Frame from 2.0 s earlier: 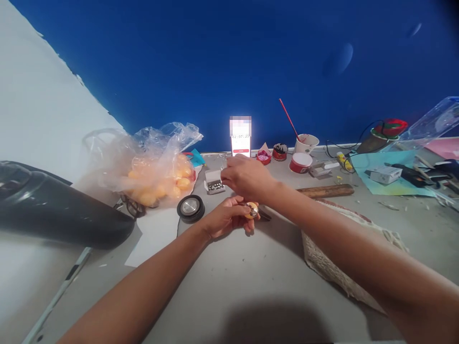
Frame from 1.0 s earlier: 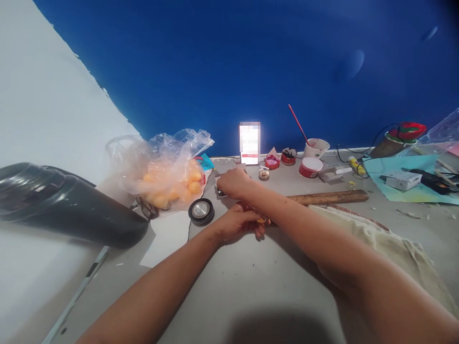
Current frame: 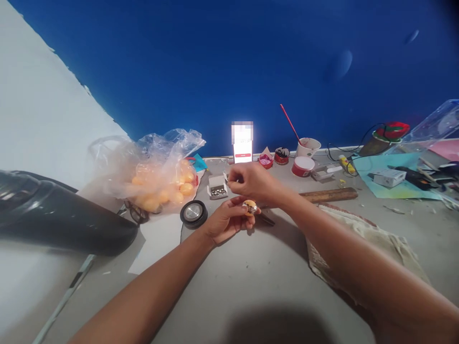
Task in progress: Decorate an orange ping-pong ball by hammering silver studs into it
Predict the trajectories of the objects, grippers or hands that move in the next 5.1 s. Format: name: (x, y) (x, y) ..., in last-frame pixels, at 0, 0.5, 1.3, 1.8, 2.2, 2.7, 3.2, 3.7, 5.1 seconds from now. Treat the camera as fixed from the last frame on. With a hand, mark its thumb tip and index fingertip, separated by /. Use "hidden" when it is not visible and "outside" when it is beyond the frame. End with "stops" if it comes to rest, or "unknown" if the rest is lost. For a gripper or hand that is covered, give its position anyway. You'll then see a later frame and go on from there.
orange ping-pong ball with silver studs: (250, 206) (246, 200) (246, 197) (246, 196) (247, 199) (246, 199) (247, 201) (247, 202) (252, 203)
left hand: (252, 210)/(255, 204) (245, 202)/(251, 190) (246, 199)/(246, 191) (250, 201)/(248, 191) (252, 205)/(249, 193) (253, 206)/(249, 193) (254, 208)/(251, 195) (254, 208)/(248, 197) (255, 207)/(255, 196)
right hand: (234, 185)/(231, 187) (265, 181)/(265, 188) (269, 179)/(267, 187) (257, 195)/(258, 198) (253, 199)/(255, 202) (252, 201)/(254, 203) (254, 204)/(254, 204) (253, 201)/(255, 204) (255, 201)/(260, 204)

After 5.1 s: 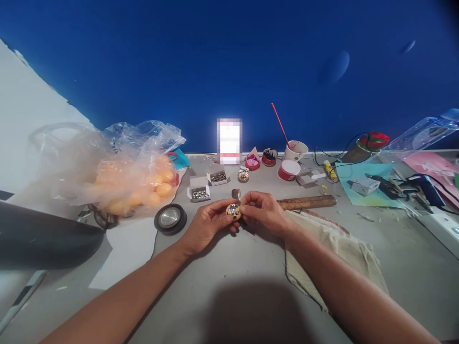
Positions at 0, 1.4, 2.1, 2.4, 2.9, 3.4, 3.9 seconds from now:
orange ping-pong ball with silver studs: (234, 211) (219, 202) (220, 208) stops
claw hammer with wooden handle: (287, 204) (283, 204) (270, 210) (270, 208) (272, 211) stops
left hand: (237, 217)/(239, 202) (227, 207)/(226, 192) (225, 212)/(229, 211) (225, 212)/(228, 212) (227, 212)/(231, 209) stops
right hand: (237, 210)/(243, 212) (252, 209)/(253, 205) (246, 210)/(250, 205) (249, 207)/(251, 203) (248, 209)/(250, 204) stops

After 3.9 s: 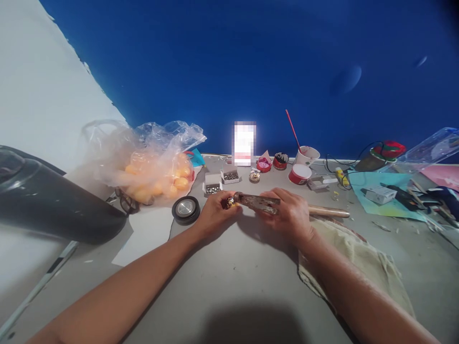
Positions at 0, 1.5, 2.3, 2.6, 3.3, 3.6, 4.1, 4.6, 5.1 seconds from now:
orange ping-pong ball with silver studs: (232, 201) (232, 201) (233, 201) (230, 199) (237, 207) (238, 213) (240, 212) stops
claw hammer with wooden handle: (283, 206) (285, 206) (299, 203) (296, 202) (300, 204) stops
left hand: (239, 208)/(244, 204) (241, 209)/(245, 201) (237, 194)/(239, 193) (224, 183)/(238, 190) (242, 209)/(247, 206) (242, 215)/(241, 220) (238, 218)/(238, 222) (243, 215)/(238, 221) (244, 214)/(236, 223)
right hand: (260, 204)/(260, 202) (259, 202)/(261, 203) (268, 197)/(270, 196) (267, 200)/(266, 197) (253, 188)/(251, 192) (214, 180)/(212, 183) (208, 184)/(208, 184) (211, 185)/(208, 183) (213, 184)/(211, 183)

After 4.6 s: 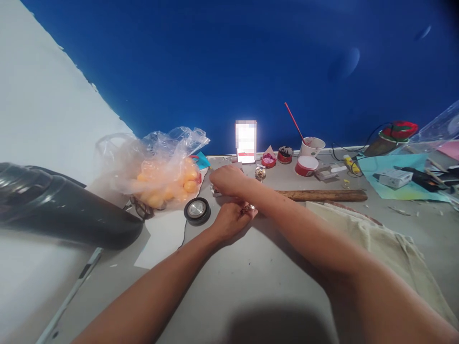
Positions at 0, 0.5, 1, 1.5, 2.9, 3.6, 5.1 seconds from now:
orange ping-pong ball with silver studs: (250, 208) (251, 207) (242, 199) (238, 204) (248, 196) stops
left hand: (252, 211)/(248, 217) (254, 210)/(247, 219) (252, 203)/(250, 196) (252, 202)/(251, 204) (255, 201)/(248, 187) (255, 204)/(249, 190) (257, 207)/(246, 195)
right hand: (218, 185)/(216, 184) (220, 184)/(218, 183) (253, 190)/(254, 191) (252, 197)/(253, 200) (254, 197)/(254, 198) (253, 199)/(253, 200) (255, 201)/(254, 204)

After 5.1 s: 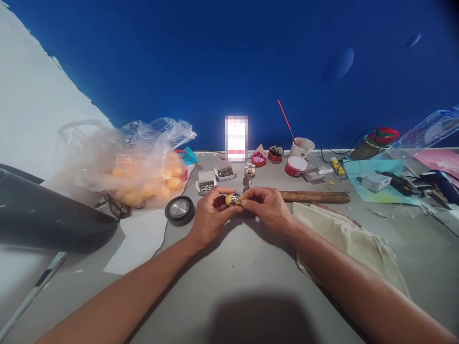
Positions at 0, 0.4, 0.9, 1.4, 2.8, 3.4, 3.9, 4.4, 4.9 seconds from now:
left hand: (244, 209)/(233, 195) (244, 209)/(233, 195) (244, 208)/(234, 198) (245, 211)/(241, 194) (242, 206)/(246, 195) (242, 203)/(244, 193) (238, 202)/(240, 195) (237, 198)/(241, 192) (240, 204)/(235, 189)
right hand: (241, 203)/(241, 206) (241, 203)/(241, 206) (241, 204)/(242, 206) (239, 205)/(249, 205) (242, 210)/(232, 199) (240, 209)/(232, 196) (239, 209)/(232, 195) (244, 204)/(241, 193) (259, 200)/(257, 195)

